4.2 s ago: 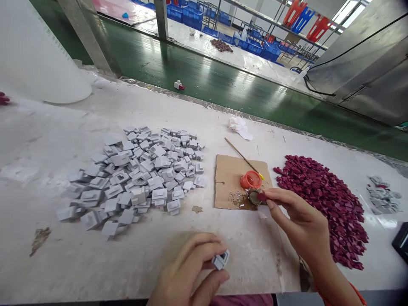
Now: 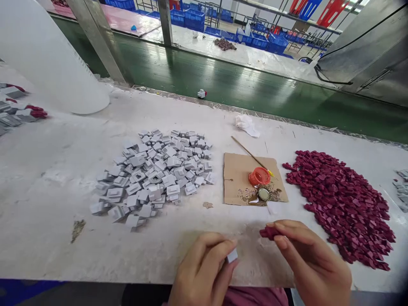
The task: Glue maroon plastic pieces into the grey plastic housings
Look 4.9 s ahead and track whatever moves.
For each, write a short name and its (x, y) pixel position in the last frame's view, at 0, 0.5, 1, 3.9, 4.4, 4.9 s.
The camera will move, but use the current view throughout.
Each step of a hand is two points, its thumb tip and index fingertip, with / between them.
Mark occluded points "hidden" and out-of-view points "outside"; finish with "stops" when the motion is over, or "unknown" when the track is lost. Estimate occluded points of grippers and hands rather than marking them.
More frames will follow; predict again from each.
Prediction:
grey plastic housing: (232, 254) (225, 256) (225, 252) (206, 88) stops
maroon plastic piece: (268, 232) (256, 248) (235, 250) (211, 89) stops
maroon plastic piece: hidden hidden hidden (291, 199) (268, 193) (264, 224)
left hand: (225, 257)/(236, 247) (229, 259)/(230, 243) (221, 252)/(229, 240) unknown
right hand: (277, 238)/(276, 234) (264, 254)/(264, 248) (243, 259)/(240, 253) (299, 204)/(298, 191) (280, 201)/(268, 193) (272, 229)/(269, 223)

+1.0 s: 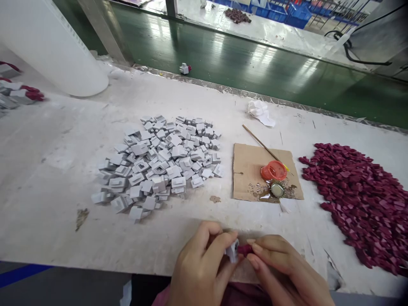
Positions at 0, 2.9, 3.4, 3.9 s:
grey plastic housing: (233, 250) (218, 62) stops
maroon plastic piece: (245, 250) (224, 63) stops
maroon plastic piece: hidden (313, 199) (283, 190) (280, 225)
right hand: (252, 258)/(251, 253) (323, 204)/(322, 190) (296, 199)/(284, 189) (288, 230)/(286, 226)

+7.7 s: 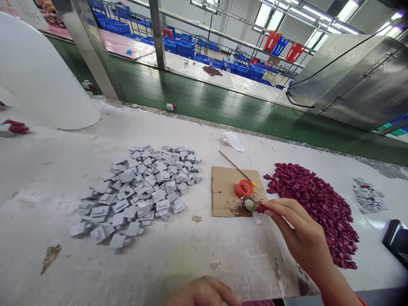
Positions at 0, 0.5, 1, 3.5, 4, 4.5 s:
grey plastic housing: hidden hidden (220, 269) (202, 111) stops
maroon plastic piece: (261, 208) (251, 203) (234, 258) hidden (199, 112) (199, 112)
maroon plastic piece: hidden hidden hidden hidden (251, 205) (259, 223)
right hand: (270, 213)/(261, 205) (260, 205)/(252, 200) (250, 266)/(246, 262) unknown

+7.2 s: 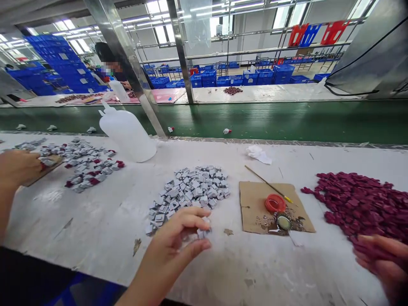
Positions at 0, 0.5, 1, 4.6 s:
grey plastic housing: (204, 229) hidden hidden (210, 137)
maroon plastic piece: hidden (296, 227) (283, 221) (213, 137)

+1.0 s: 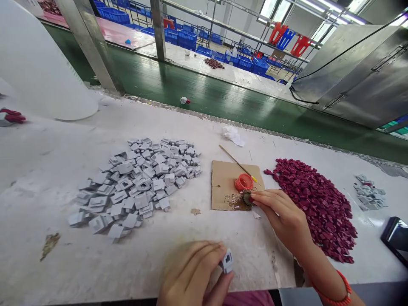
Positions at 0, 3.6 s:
maroon plastic piece: (251, 198) (189, 101)

